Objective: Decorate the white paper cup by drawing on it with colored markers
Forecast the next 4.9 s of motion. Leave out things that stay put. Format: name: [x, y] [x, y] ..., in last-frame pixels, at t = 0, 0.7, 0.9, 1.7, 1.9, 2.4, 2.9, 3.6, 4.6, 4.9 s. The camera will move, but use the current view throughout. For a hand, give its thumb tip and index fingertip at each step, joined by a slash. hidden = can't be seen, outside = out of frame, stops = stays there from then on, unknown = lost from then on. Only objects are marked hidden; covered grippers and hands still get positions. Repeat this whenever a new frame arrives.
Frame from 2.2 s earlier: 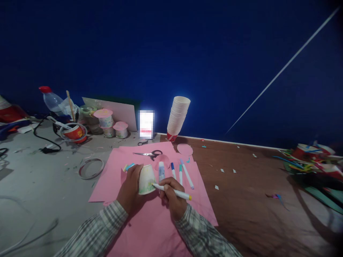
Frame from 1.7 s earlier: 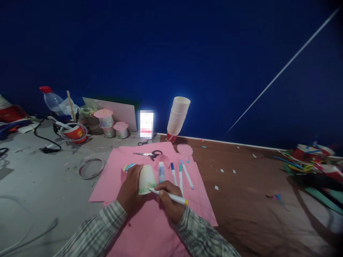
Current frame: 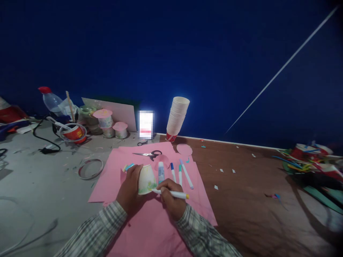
white marker with yellow end: [171, 193] [169, 193] [169, 193] [171, 193] [172, 190] [170, 191] [178, 188] [161, 197] [169, 197] [169, 196]
right hand: [162, 188]/[157, 191] [160, 187]/[156, 190] [160, 188]/[156, 190] [162, 187]/[157, 190] [163, 184]/[159, 187] [162, 186]/[159, 190] [169, 179]/[166, 170] [157, 190]/[151, 185] [161, 191]/[154, 185] [159, 189]/[154, 188]

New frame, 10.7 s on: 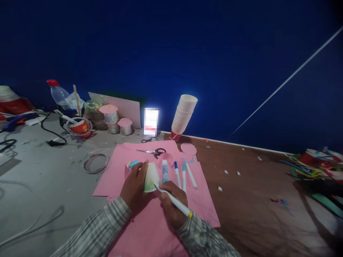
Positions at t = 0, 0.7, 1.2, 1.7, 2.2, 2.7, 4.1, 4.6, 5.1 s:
white marker with yellow end: [174, 201] [169, 202] [167, 204] [166, 205] [166, 204] [166, 205] [167, 203] [173, 198] [172, 199]
right hand: [162, 193]/[158, 188] [158, 195]/[154, 192] [156, 197]/[151, 193] [156, 196]/[149, 193] [156, 196]/[149, 194] [156, 196]/[149, 194] [156, 196]/[150, 195] [163, 191]/[158, 190] [161, 192]/[156, 190]

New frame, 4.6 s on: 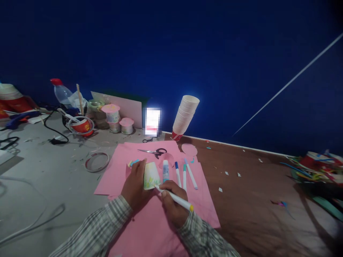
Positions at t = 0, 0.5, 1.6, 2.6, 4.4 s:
white marker with yellow end: [175, 198] [173, 199] [176, 193] [182, 183] [180, 189]
right hand: [165, 191]/[159, 190] [163, 191]/[158, 189] [164, 189]/[159, 189] [178, 177]/[172, 171] [172, 184]/[172, 172]

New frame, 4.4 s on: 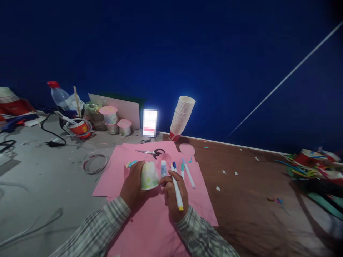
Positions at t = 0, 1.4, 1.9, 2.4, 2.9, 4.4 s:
white marker with yellow end: [177, 188] [180, 185] [183, 183] [181, 183] [183, 187] [175, 187]
small yellow marker cap: [128, 165] [128, 165] [128, 165] [128, 165] [132, 171] [154, 193]
left hand: [158, 187]/[146, 161] [148, 180]/[142, 159] [151, 183]/[143, 160] [154, 188]/[139, 156] [134, 172]/[139, 165] [154, 195]/[162, 173]
right hand: [169, 184]/[169, 171] [173, 179]/[172, 170] [175, 177]/[178, 166] [173, 179]/[175, 167] [178, 184]/[177, 170] [177, 179]/[172, 187]

